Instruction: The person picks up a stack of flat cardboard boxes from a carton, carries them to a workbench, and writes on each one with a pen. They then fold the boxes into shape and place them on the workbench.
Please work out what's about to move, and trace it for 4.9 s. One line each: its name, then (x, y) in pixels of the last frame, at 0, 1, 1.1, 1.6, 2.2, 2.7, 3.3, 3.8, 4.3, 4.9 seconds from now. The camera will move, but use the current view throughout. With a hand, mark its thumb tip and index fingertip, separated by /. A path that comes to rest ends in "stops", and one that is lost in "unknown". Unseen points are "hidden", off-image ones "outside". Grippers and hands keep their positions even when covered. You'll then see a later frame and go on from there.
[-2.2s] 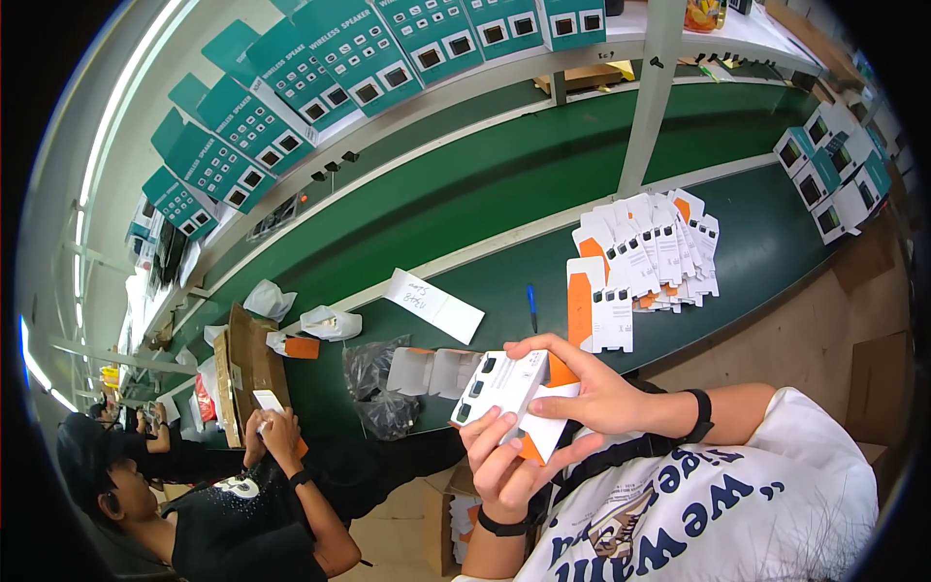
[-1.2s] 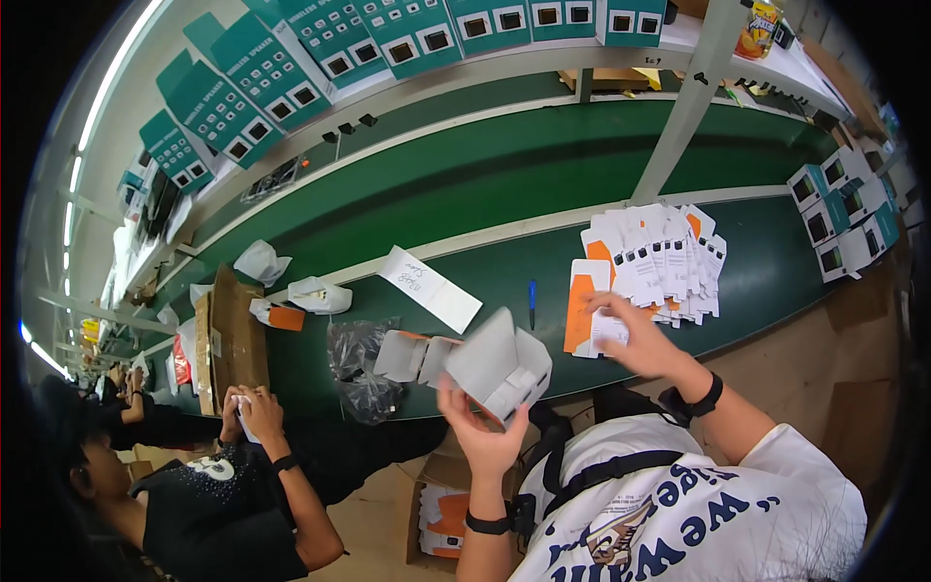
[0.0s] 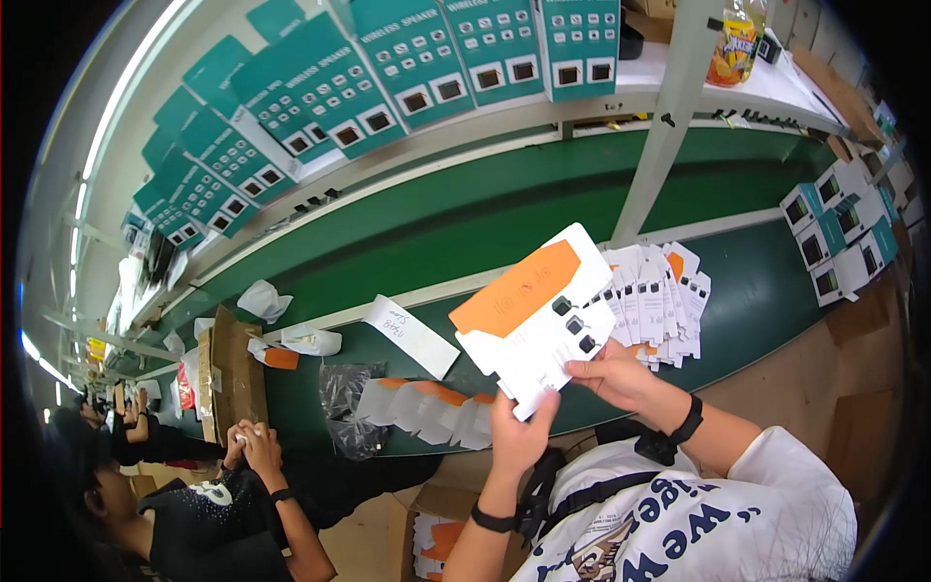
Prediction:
white and orange cardboard box: (534, 317) (482, 424) (480, 425) (499, 419) (502, 418) (500, 419) (535, 415) (585, 379) (558, 413) (542, 406)
small stack of flat boxes: (633, 303) (633, 303) (633, 303) (633, 303) (633, 303) (633, 303) (611, 303) (598, 287) (591, 326) (569, 326)
left hand: (545, 392)/(534, 375) (481, 444)/(453, 416) (478, 443)/(442, 412) (481, 468)/(441, 386) (448, 451)/(453, 395) (511, 445)/(458, 390) (518, 375)/(520, 366) (567, 336)/(567, 325) (556, 375)/(555, 362) (502, 366)/(510, 356)
right hand: (569, 362)/(561, 335) (490, 446)/(491, 416) (493, 448)/(495, 418) (501, 491)/(465, 450) (508, 413)/(520, 365) (508, 446)/(534, 405) (655, 297)/(678, 287) (607, 315)/(607, 313) (610, 310)/(599, 324) (586, 344)/(576, 332)

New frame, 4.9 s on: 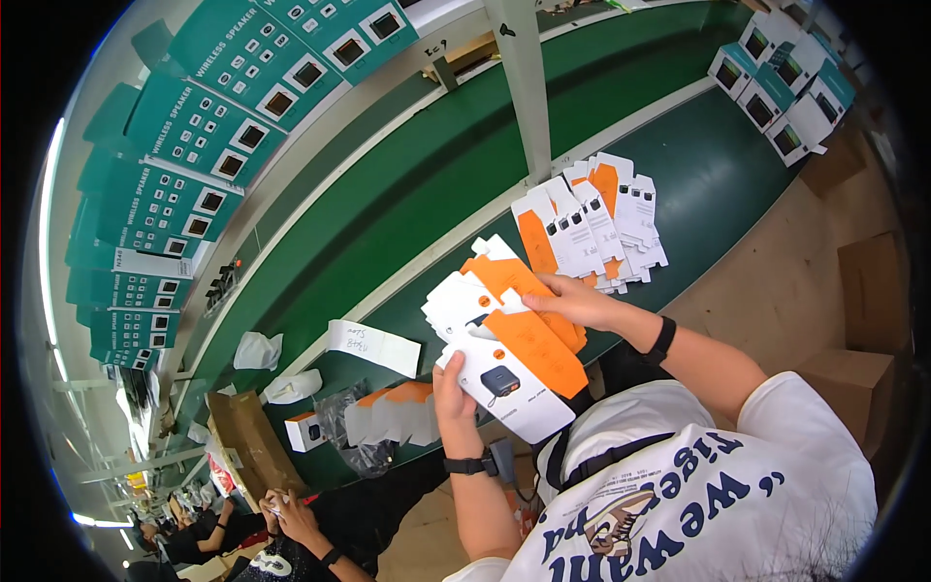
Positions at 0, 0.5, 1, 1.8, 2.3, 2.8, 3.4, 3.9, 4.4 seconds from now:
white and orange cardboard box: (515, 372) (505, 409) (570, 305) (586, 343) (522, 331) (510, 315) stops
small stack of flat boxes: (495, 295) (515, 323) (491, 317) stops
large stack of flat boxes: (589, 226) (589, 226) (588, 219) (578, 218) (612, 222) (617, 259) (643, 205) (607, 207) (616, 203)
left hand: (453, 353)/(459, 339) (456, 382)/(464, 368) (552, 259)/(526, 251) (581, 284)/(574, 279) (531, 277)/(529, 270) (565, 270)/(550, 226) (604, 213)/(604, 179) (607, 236)/(588, 212) (614, 249)/(591, 221)
right hand: (521, 306)/(514, 292) (539, 294)/(543, 272) (620, 213)/(643, 201) (596, 234)/(617, 221) (633, 215)/(626, 213) (651, 245)/(631, 256) (673, 173)/(644, 203) (672, 181)/(637, 184) (645, 223)/(642, 190)

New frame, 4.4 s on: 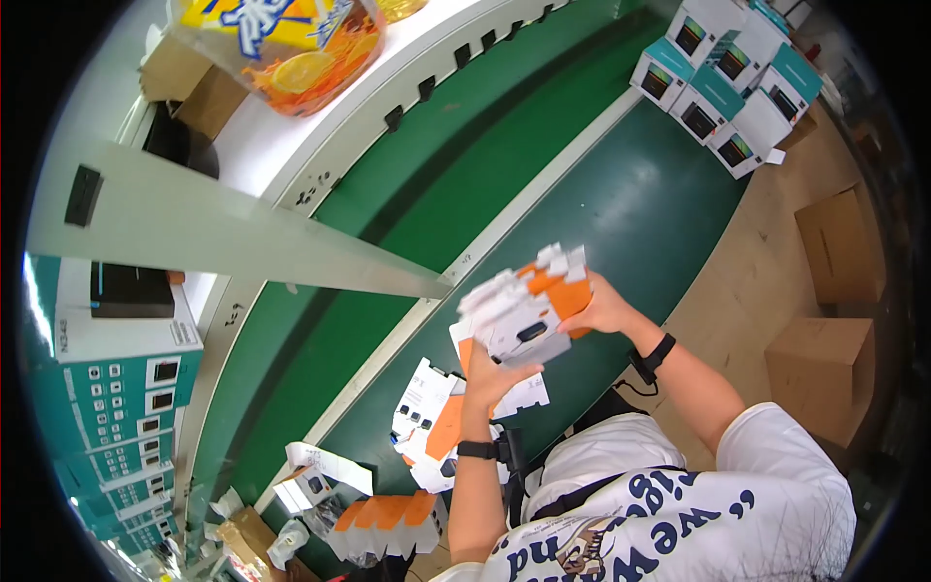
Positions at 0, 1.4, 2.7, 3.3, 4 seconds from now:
large stack of flat boxes: (527, 307) (583, 296) (581, 311) stops
white and orange cardboard box: (509, 381) (438, 380) outside outside outside
left hand: (531, 362)/(503, 329) (482, 399)/(456, 372) outside/(363, 552) outside outside
right hand: (561, 329)/(556, 280) (603, 286)/(613, 257) outside/(383, 575) outside outside/(456, 578)

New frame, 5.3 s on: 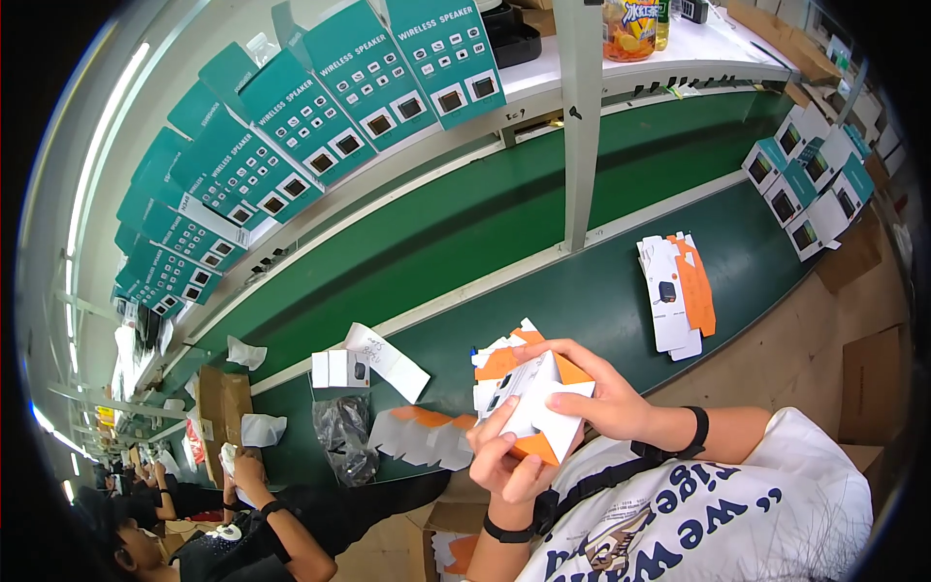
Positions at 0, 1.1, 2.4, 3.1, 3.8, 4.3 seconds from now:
white and orange cardboard box: (502, 361) (502, 361) (502, 361) (520, 380) (521, 365) (530, 388)
white and orange cardboard box: (535, 406) (514, 405) (511, 443) (462, 432) (451, 432) (451, 432)
left hand: (572, 419)/(531, 453) (598, 453)/(591, 428) (481, 494)/(429, 475) (481, 439)/(464, 453) (535, 396)/(515, 367) (545, 410)/(499, 360)
right hand: (549, 400)/(528, 356) (553, 374)/(524, 360) (529, 430)/(496, 426) (524, 377)/(521, 335) (540, 398)/(558, 302) (539, 420)/(564, 309)

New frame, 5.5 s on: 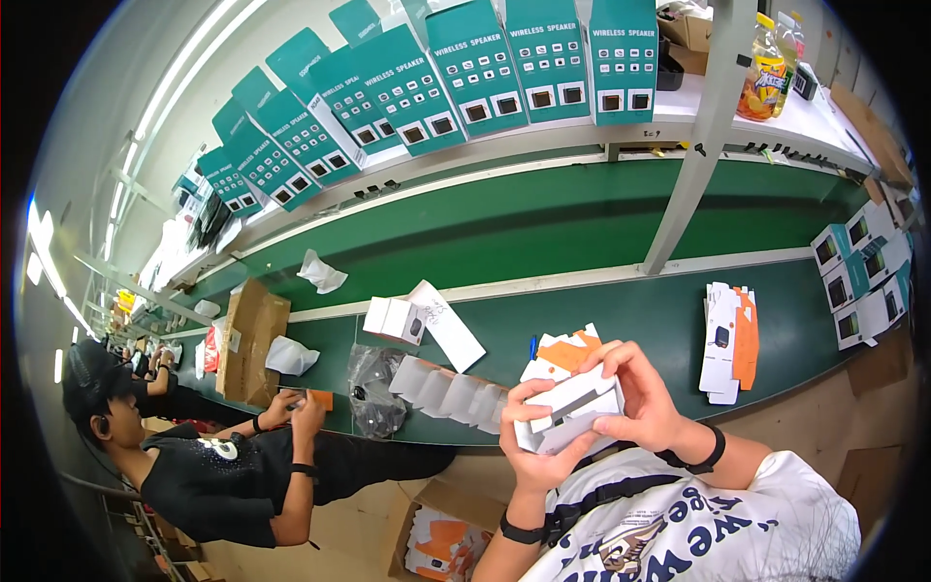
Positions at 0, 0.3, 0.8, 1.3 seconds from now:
white and orange cardboard box: (570, 409) (568, 422) (583, 435) (605, 436)
left hand: (596, 430)/(540, 408) (591, 439)/(539, 431) (541, 418)/(545, 416) (604, 424)/(591, 419)
right hand: (594, 427)/(603, 375) (608, 405)/(607, 412) (606, 395)/(609, 409) (623, 415)/(616, 395)

